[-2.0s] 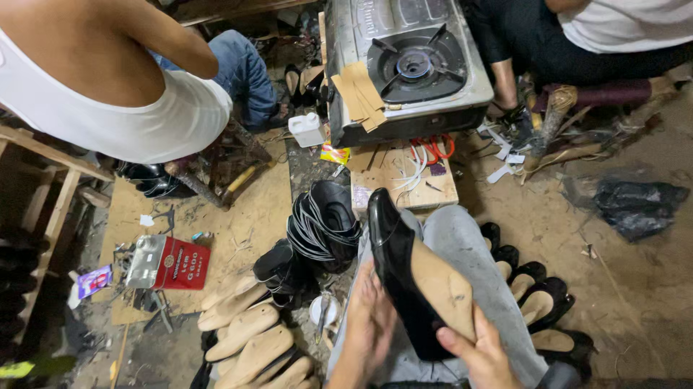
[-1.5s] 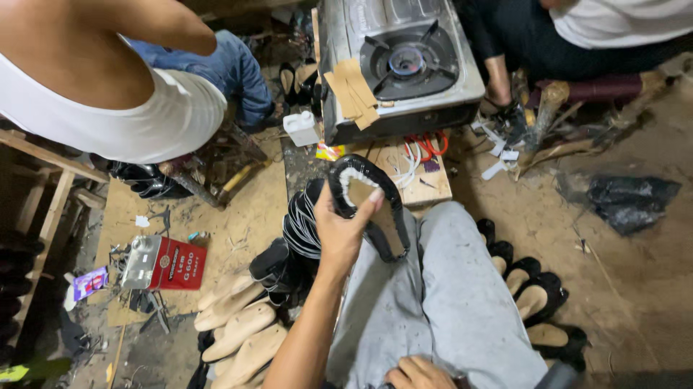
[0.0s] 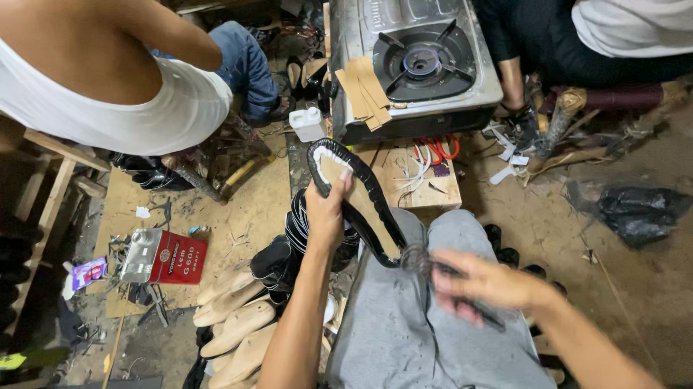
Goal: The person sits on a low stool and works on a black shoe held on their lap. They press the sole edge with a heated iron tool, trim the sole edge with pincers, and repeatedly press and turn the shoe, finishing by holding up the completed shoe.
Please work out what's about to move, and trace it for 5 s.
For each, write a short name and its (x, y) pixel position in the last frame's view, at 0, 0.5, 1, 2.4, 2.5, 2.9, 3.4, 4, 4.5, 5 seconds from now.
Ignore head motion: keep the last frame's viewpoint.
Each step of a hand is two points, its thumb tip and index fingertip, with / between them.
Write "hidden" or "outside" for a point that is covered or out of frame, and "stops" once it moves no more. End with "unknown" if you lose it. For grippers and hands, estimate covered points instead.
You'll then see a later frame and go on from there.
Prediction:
black shoe on a wooden last: (357, 201) (377, 208) (404, 257) (422, 248) (423, 249) (431, 249) (431, 248) (430, 248) (431, 238) (420, 227)
black metal pincers: (446, 281) (415, 173) stops
tan cardboard strip: hidden hidden hidden (363, 79) (365, 79) (399, 44) (424, 29) (410, 42) (441, 68) (453, 194)
left hand: (349, 173)/(348, 169) (379, 188)/(371, 177) (482, 277)/(473, 228) (398, 261)/(384, 239) (398, 262)/(385, 240) (395, 263)/(381, 241) (398, 263)/(383, 242) (396, 263)/(382, 242) (390, 231)/(378, 220) (379, 217)/(380, 208)
right hand: (440, 282)/(430, 281) (414, 190)/(413, 170) (390, 104)/(386, 101) (372, 102)/(369, 97) (372, 99)/(369, 96) (415, 56)/(414, 43) (444, 35)/(439, 22) (428, 52)/(426, 41) (444, 85)/(449, 78) (458, 199)/(449, 203)

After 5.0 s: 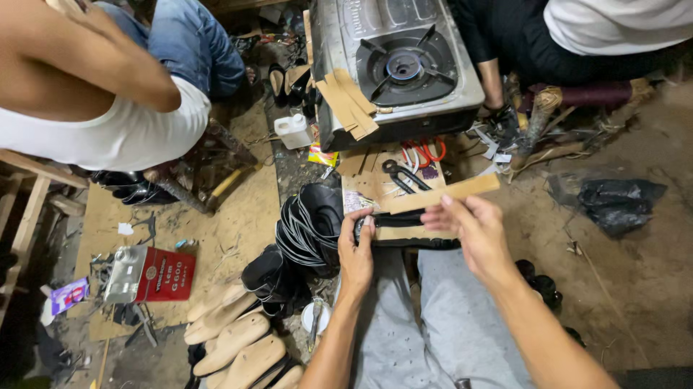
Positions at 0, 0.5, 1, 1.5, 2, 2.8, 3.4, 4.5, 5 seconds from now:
tan cardboard strip: (442, 196) (425, 226) (452, 223) (405, 226) (401, 228) (420, 225) (421, 225) (421, 222) (419, 218)
cobbler's hammer with black handle: (462, 384) (462, 384) (462, 384) (462, 384) (462, 384) (462, 384) (471, 311) (485, 245) (494, 238)
left hand: (371, 222)/(371, 212) (358, 217)/(372, 212) (360, 217)/(370, 212) (358, 214)/(370, 213) (359, 215)/(370, 213) (373, 220)/(365, 210) (384, 220)/(370, 207) (381, 213)/(368, 203) (379, 213)/(366, 202)
right hand: (447, 200)/(439, 204) (438, 233)/(427, 241) (456, 219)/(455, 219) (419, 239)/(413, 222) (417, 239)/(409, 226) (495, 336)/(499, 324) (452, 321)/(459, 294) (470, 263)/(472, 261) (477, 256)/(477, 270)

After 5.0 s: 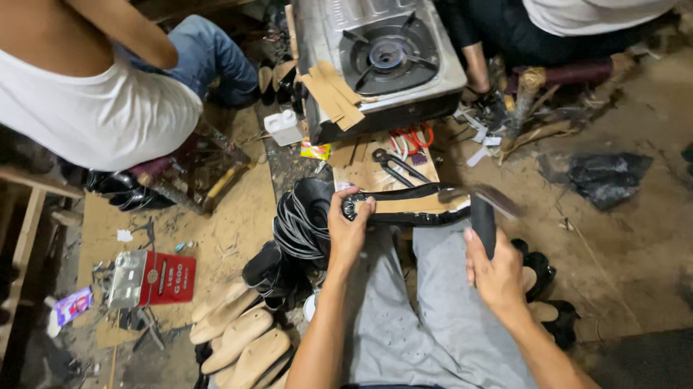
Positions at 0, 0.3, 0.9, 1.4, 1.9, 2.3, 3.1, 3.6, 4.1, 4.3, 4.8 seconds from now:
black shoe on a wooden last: (412, 205) (411, 207) (411, 205) (407, 205) (412, 208) (414, 205) (418, 222) (414, 228) (439, 262) (435, 249) (410, 237)
cobbler's hammer with black handle: (483, 216) (481, 216) (524, 233) (432, 220) (463, 241) (446, 238) (513, 364) stops
left hand: (372, 201)/(359, 191) (372, 198)/(360, 189) (372, 203)/(358, 194) (371, 200)/(363, 192) (341, 202)/(360, 196) (343, 199)/(364, 195) (339, 208)/(357, 190) (337, 206)/(370, 207) (401, 250)/(436, 247) (423, 276)/(430, 235) (352, 180)/(416, 158)
right hand: (469, 236)/(470, 250) (466, 241)/(467, 247) (487, 227)/(485, 242) (424, 246)/(432, 244) (436, 248)/(438, 228) (417, 246)/(419, 232) (506, 299)/(511, 289) (469, 260)/(482, 228) (484, 224)/(483, 203) (468, 236)/(480, 191) (408, 315)/(444, 261)

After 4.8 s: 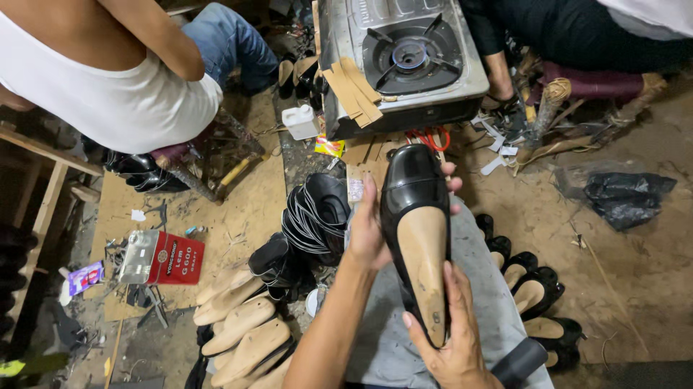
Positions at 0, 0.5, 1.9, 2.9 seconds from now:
black shoe on a wooden last: (418, 238) (412, 237) (407, 236) (418, 216)
left hand: (365, 177)/(431, 160) (370, 160)/(426, 160) (354, 171)/(417, 168) (316, 205)/(336, 180)
right hand: (410, 316)/(450, 265) (404, 315)/(438, 262) (413, 319)/(437, 261) (528, 214)/(493, 186)

